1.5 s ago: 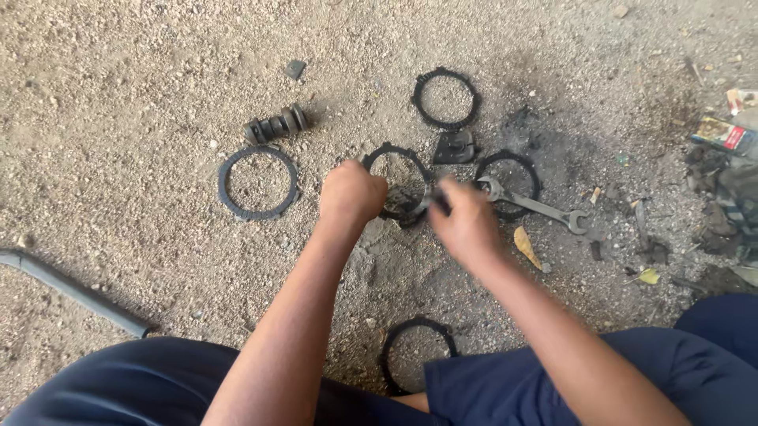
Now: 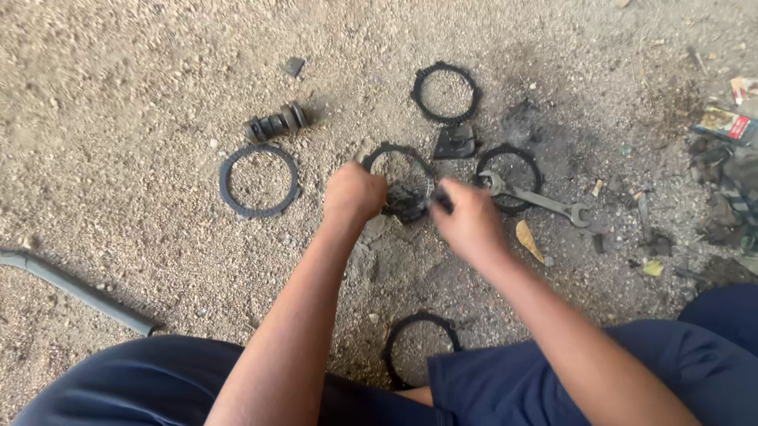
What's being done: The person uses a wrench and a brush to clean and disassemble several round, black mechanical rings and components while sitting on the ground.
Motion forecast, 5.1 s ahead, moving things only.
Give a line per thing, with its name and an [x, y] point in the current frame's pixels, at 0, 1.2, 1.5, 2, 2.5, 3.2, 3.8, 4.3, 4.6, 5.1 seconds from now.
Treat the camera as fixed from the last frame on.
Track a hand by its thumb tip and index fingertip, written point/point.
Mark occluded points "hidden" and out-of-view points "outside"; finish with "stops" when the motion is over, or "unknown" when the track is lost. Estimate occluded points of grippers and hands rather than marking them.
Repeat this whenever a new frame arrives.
small dark scrubbing pad: [442, 199] [459, 185] [439, 203] [413, 224] [428, 215] [446, 211] [450, 197] [444, 195] [447, 193] [430, 203]
left hand: [373, 188]/[365, 195] [376, 183]/[367, 179] [376, 185]/[366, 183] [373, 185]/[366, 183] [379, 185]/[370, 184] [385, 197]/[359, 198] [377, 184]/[365, 182] [399, 159]/[386, 178] [396, 154]/[381, 172] [384, 152]/[361, 176]
right hand: [428, 210]/[433, 214] [448, 186]/[451, 176] [430, 206]/[433, 195] [410, 219]/[418, 204] [426, 214]/[433, 199] [436, 214]/[445, 211] [437, 206]/[442, 200] [439, 203]/[446, 178] [440, 201]/[445, 185] [422, 206]/[425, 198]

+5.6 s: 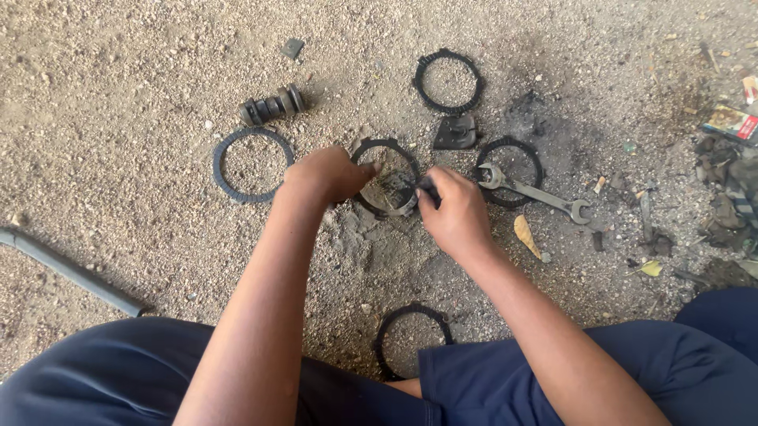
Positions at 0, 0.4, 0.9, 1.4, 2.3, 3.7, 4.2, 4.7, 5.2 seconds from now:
black tabbed clutch plate ring: [385, 178] [394, 165] stops
small dark scrubbing pad: [428, 188] [429, 189] [424, 195] [423, 198] [436, 186] [429, 198] [439, 181] [441, 181] [447, 180]
left hand: [377, 164]/[343, 182] [383, 132]/[364, 161] [386, 126]/[368, 157] [384, 131]/[368, 158] [386, 133]/[372, 153] [380, 132]/[365, 152] stops
right hand: [420, 192]/[428, 188] [423, 190]/[430, 185] [416, 196]/[425, 198] [412, 203]/[415, 203] [421, 191]/[427, 192] [420, 196]/[427, 195] [427, 195]/[434, 195] [417, 190]/[422, 192] [426, 182]/[431, 182]

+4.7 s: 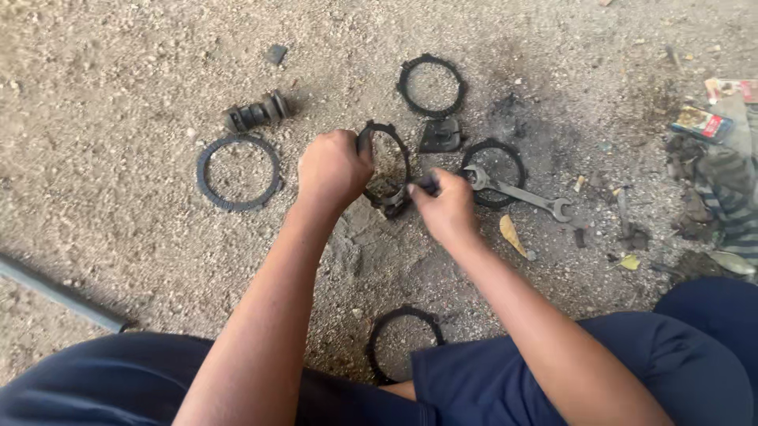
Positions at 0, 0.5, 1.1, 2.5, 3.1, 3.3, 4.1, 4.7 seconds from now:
small dark scrubbing pad: [426, 185] [432, 184] [425, 183] [397, 212] [419, 190] [419, 196] [414, 192] [405, 210]
right hand: [403, 194]/[408, 196] [412, 186]/[417, 185] [403, 193]/[405, 190] [388, 209]/[391, 209] [411, 198]/[410, 189] [407, 202]/[404, 195] [406, 198]/[406, 182] [397, 204]/[395, 197]

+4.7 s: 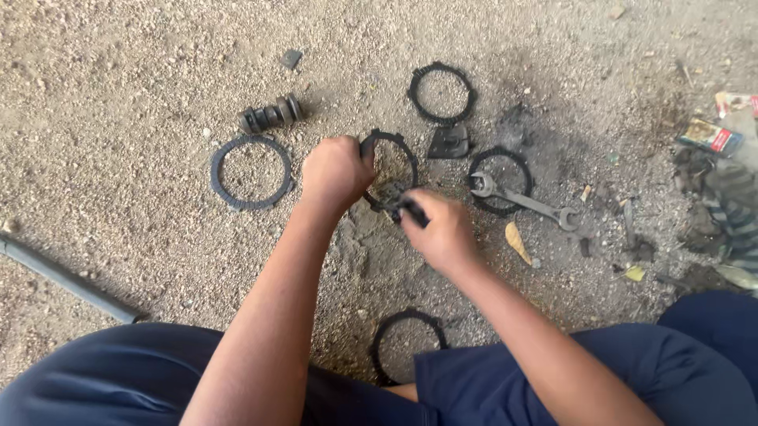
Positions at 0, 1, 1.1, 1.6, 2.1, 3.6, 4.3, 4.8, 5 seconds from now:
small dark scrubbing pad: [413, 211] [427, 197] [425, 200] [421, 204] [425, 194] [421, 202] [423, 199] [426, 194] [426, 189]

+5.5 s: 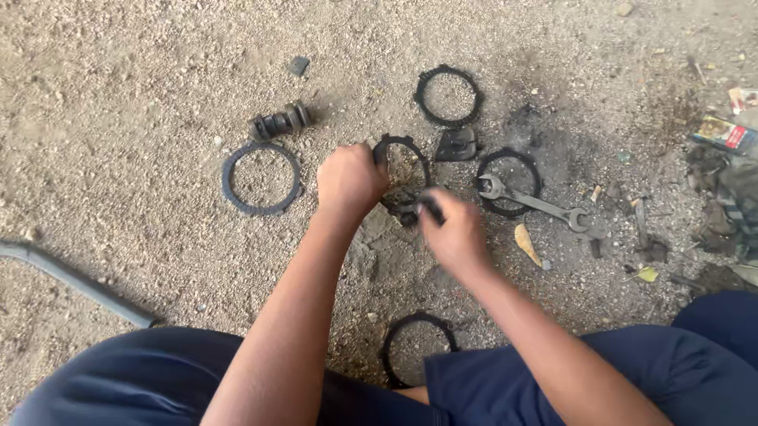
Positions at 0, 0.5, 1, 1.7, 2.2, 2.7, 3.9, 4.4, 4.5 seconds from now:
left hand: [381, 156]/[364, 167] [385, 153]/[369, 169] [381, 153]/[367, 164] [373, 140]/[373, 145] [380, 144]/[381, 156] stops
right hand: [422, 211]/[420, 201] [423, 206]/[426, 189] [415, 202]/[418, 185] [419, 204]/[421, 187] [424, 213]/[421, 200] [426, 205]/[427, 195] stops

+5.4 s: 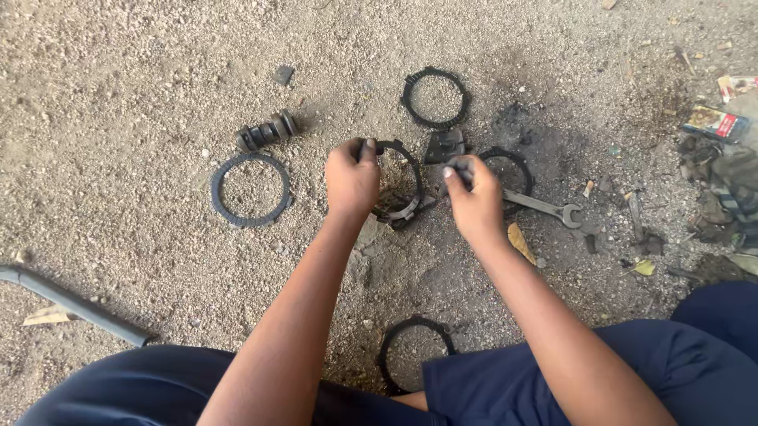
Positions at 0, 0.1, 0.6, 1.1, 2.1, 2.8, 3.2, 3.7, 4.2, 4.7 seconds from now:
small dark scrubbing pad: [462, 174] [460, 174] [461, 174] [423, 201] [401, 211] [410, 208] [426, 198] [408, 207] [452, 180] [412, 207]
left hand: [371, 139]/[377, 151] [369, 140]/[375, 151] [360, 146]/[363, 151] [360, 147]/[361, 151] [364, 150]/[366, 151] [369, 147]/[367, 149] [367, 154]/[363, 154] [368, 152]/[369, 155] [365, 153]/[366, 154] [364, 139]/[367, 144]
right hand: [444, 170]/[447, 165] [446, 172]/[447, 167] [441, 174]/[447, 165] [412, 204]/[415, 189] [425, 214]/[404, 207] [428, 214]/[412, 206] [432, 222]/[416, 205] [428, 224]/[412, 207] [463, 184]/[451, 177] [413, 220]/[409, 208]

